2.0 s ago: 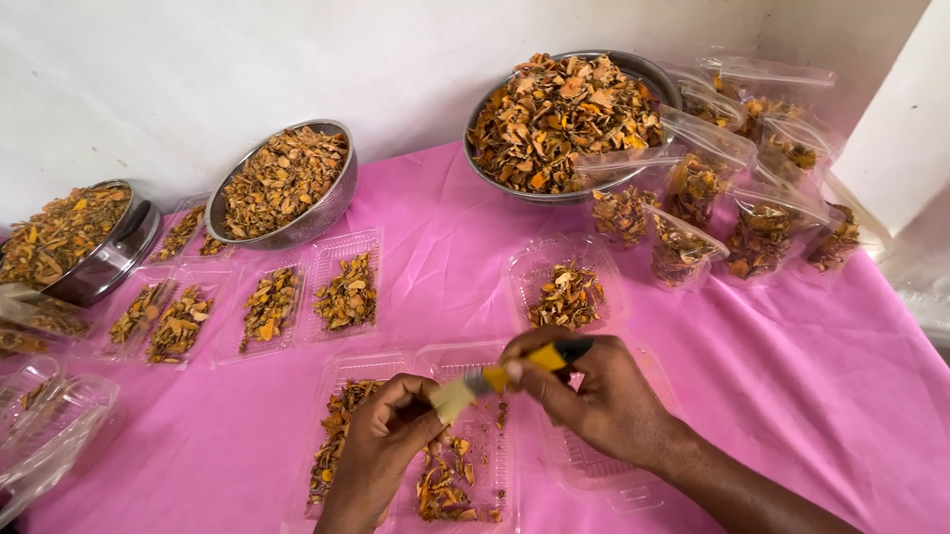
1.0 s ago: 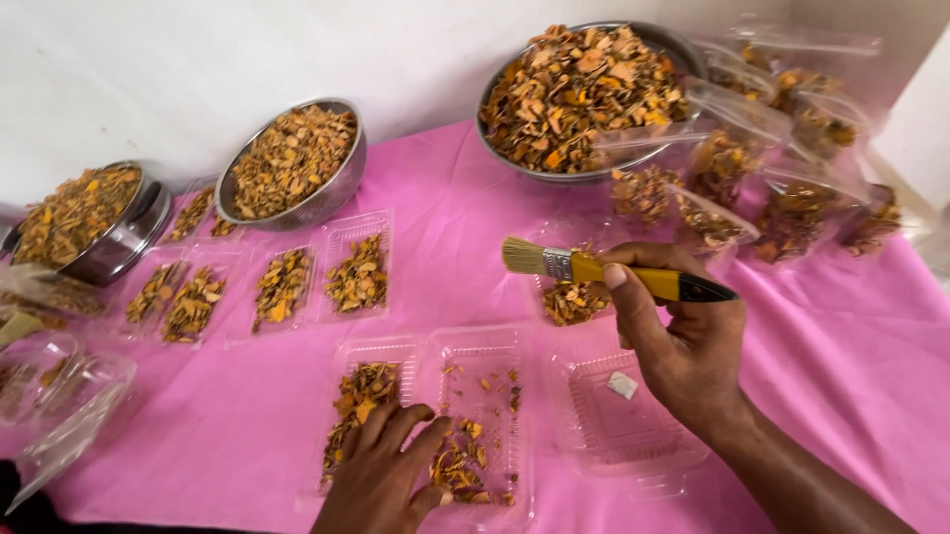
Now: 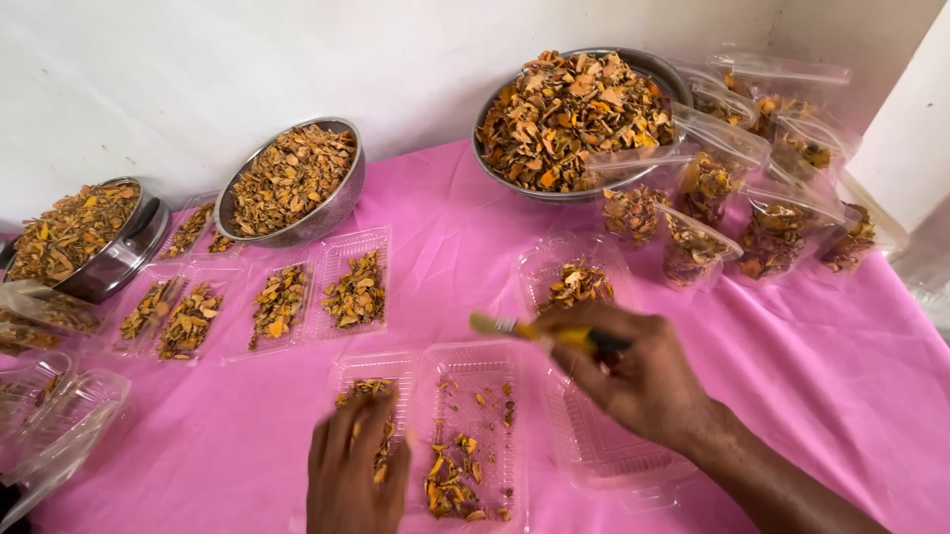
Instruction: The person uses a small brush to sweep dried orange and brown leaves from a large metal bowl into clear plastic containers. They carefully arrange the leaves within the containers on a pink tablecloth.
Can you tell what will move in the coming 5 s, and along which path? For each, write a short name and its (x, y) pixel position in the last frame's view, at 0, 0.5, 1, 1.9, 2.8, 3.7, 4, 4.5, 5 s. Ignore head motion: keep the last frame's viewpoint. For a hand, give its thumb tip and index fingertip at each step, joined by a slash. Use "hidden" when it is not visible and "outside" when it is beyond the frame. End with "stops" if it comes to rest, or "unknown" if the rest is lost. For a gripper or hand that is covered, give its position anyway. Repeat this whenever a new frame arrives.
yellow-handled paintbrush: (549, 335) (443, 393) (461, 457) (481, 486) (454, 496) (428, 500) (451, 501) (435, 506) (471, 409)
left hand: (403, 436)/(401, 398) outside/(421, 486) outside/(418, 489) (450, 518)/(420, 487) (439, 522)/(428, 493) (448, 520)/(432, 497) (453, 520)/(434, 501) (460, 513)/(431, 502) (458, 527)/(433, 484)
right hand: (551, 344)/(538, 327) (461, 410)/(432, 388) (463, 479)/(443, 450) (478, 489)/(467, 476) (454, 507)/(439, 486) (440, 512)/(404, 508) (456, 514)/(432, 512) (443, 522)/(410, 516) (479, 425)/(450, 409)

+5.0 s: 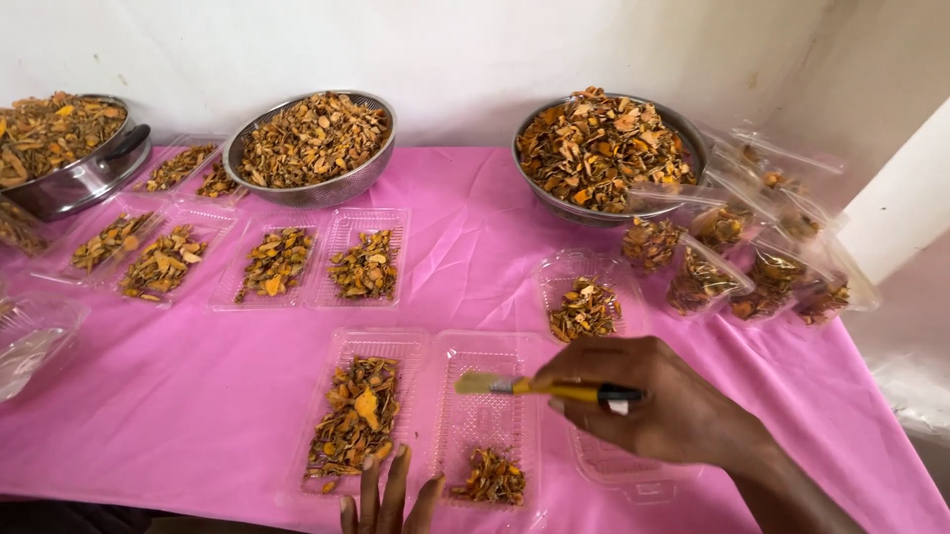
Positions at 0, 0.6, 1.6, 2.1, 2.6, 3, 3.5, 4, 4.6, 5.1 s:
yellow-handled paintbrush: (549, 389) (572, 364) (574, 374) (570, 412) (575, 386) (564, 400) (566, 388) (575, 382) (699, 272) (691, 272)
orange dried leaf piece: hidden hidden (480, 448) (472, 433) (480, 436) (474, 438) (479, 439) (483, 436) (557, 356) hidden
left hand: (457, 518)/(440, 470) (490, 500)/(475, 456) (474, 437)/(472, 435) (464, 426)/(465, 425) (469, 431)/(469, 426) (469, 434)/(470, 436) (471, 434)/(471, 435) (468, 434)/(471, 435) (548, 355)/(545, 356) (554, 320)/(561, 318)
right hand: (554, 405)/(527, 385) (573, 374)/(560, 355) (576, 380)/(561, 370) (570, 400)/(563, 411) (573, 384)/(565, 386) (564, 385)/(563, 400) (566, 383)/(562, 390) (571, 379)/(565, 385) (720, 270)/(702, 273) (709, 270)/(694, 269)

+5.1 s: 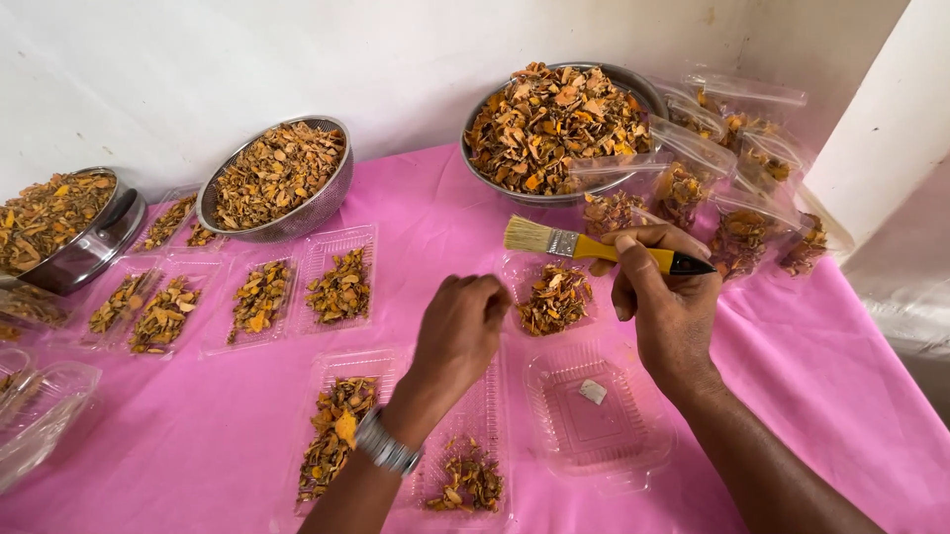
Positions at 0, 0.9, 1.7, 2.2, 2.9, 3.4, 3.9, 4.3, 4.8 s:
yellow-handled paintbrush: (606, 249) (560, 296) (503, 401) (601, 263) (577, 290) (545, 329) (498, 398) (508, 412) (605, 263)
small brown dried leaf piece: hidden hidden hidden hidden hidden (458, 465) (437, 444) (446, 437) (486, 343)
left hand: (501, 315)/(508, 311) (481, 498)/(480, 482) (436, 431)/(437, 435) (530, 309)/(537, 317) (470, 501)/(469, 466) (456, 479)/(448, 474) (435, 450)/(429, 453) (443, 450)/(434, 453) (488, 357)/(481, 361)
right hand: (622, 245)/(610, 245) (567, 284)/(558, 292) (510, 388)/(501, 392) (608, 252)/(601, 253) (585, 277)/(576, 284) (550, 321)/(539, 324) (501, 390)/(492, 395) (503, 399)/(497, 407) (617, 248)/(606, 258)

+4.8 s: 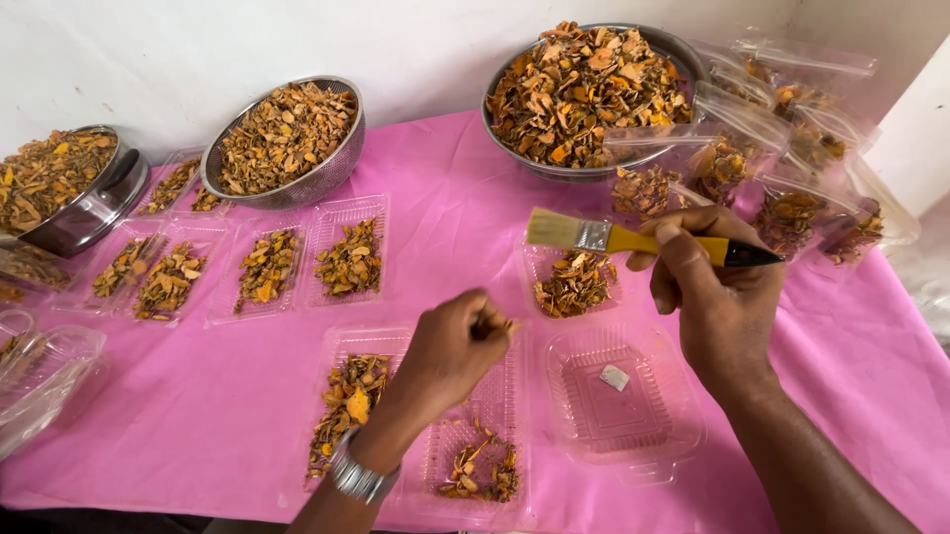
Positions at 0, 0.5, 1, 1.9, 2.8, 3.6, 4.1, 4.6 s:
yellow-handled paintbrush: (650, 245) (655, 235) (628, 254) (600, 278) (653, 238) (636, 269) (614, 283) (594, 301)
left hand: (509, 340)/(502, 344) (547, 284)/(550, 293) (422, 440)/(461, 396) (451, 423)/(454, 418) (536, 305)/(536, 302) (471, 486)/(468, 442) (461, 462)/(458, 455) (460, 463)/(459, 447)
right hand: (665, 229)/(651, 240) (664, 225)/(654, 224) (638, 242)/(629, 254) (606, 266)/(596, 272) (655, 227)/(641, 229) (637, 268)/(629, 265) (613, 285)/(605, 277) (597, 304)/(590, 296)

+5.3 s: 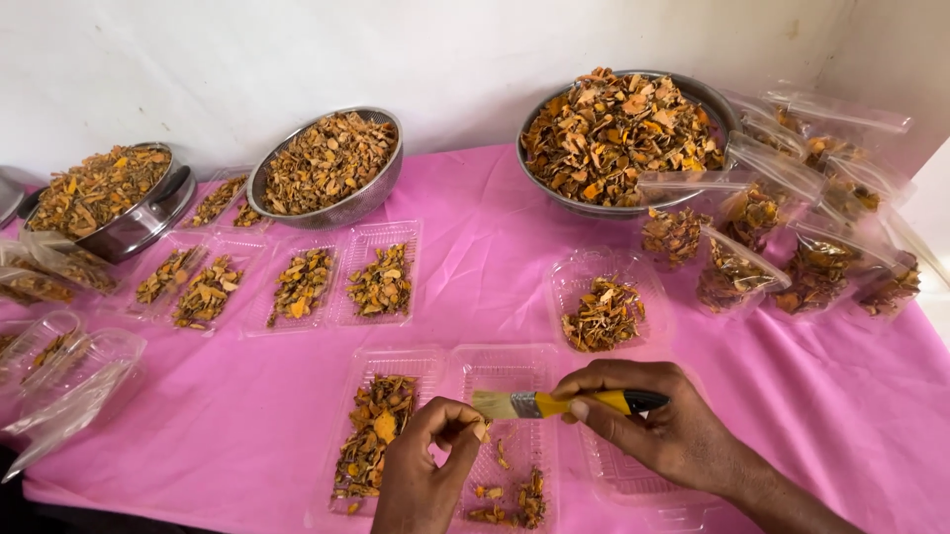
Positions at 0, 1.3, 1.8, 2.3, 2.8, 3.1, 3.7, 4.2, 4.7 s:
yellow-handled paintbrush: (568, 403) (702, 286) (681, 299) (667, 310) (658, 326) (657, 327) (653, 333) (672, 322) (699, 291)
left hand: (480, 432)/(482, 433) (598, 306)/(597, 315) outside outside outside outside outside outside (586, 311)/(599, 320)
right hand: (573, 405)/(555, 395) (707, 279)/(693, 274) (713, 292)/(693, 288) (682, 298)/(669, 297) (660, 308)/(648, 308) (656, 311)/(647, 307) (649, 318)/(640, 314) (680, 315)/(665, 309) (716, 288)/(703, 282)

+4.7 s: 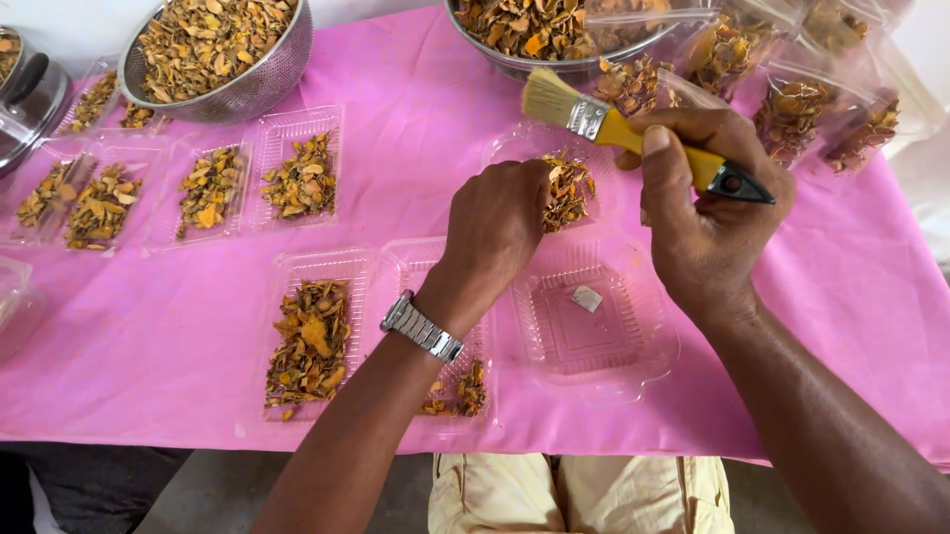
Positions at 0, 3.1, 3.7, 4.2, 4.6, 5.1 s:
yellow-handled paintbrush: (641, 138) outside (868, 501) (815, 518) (675, 431) (586, 364)
left hand: (524, 190)/(538, 200) outside/(430, 514) (508, 466)/(503, 475) outside/(476, 515) (405, 412)/(416, 392) (421, 352)/(437, 349)
right hand: (660, 128)/(647, 128) outside outside outside/(854, 523) (683, 435)/(670, 389) (567, 370)/(559, 339)

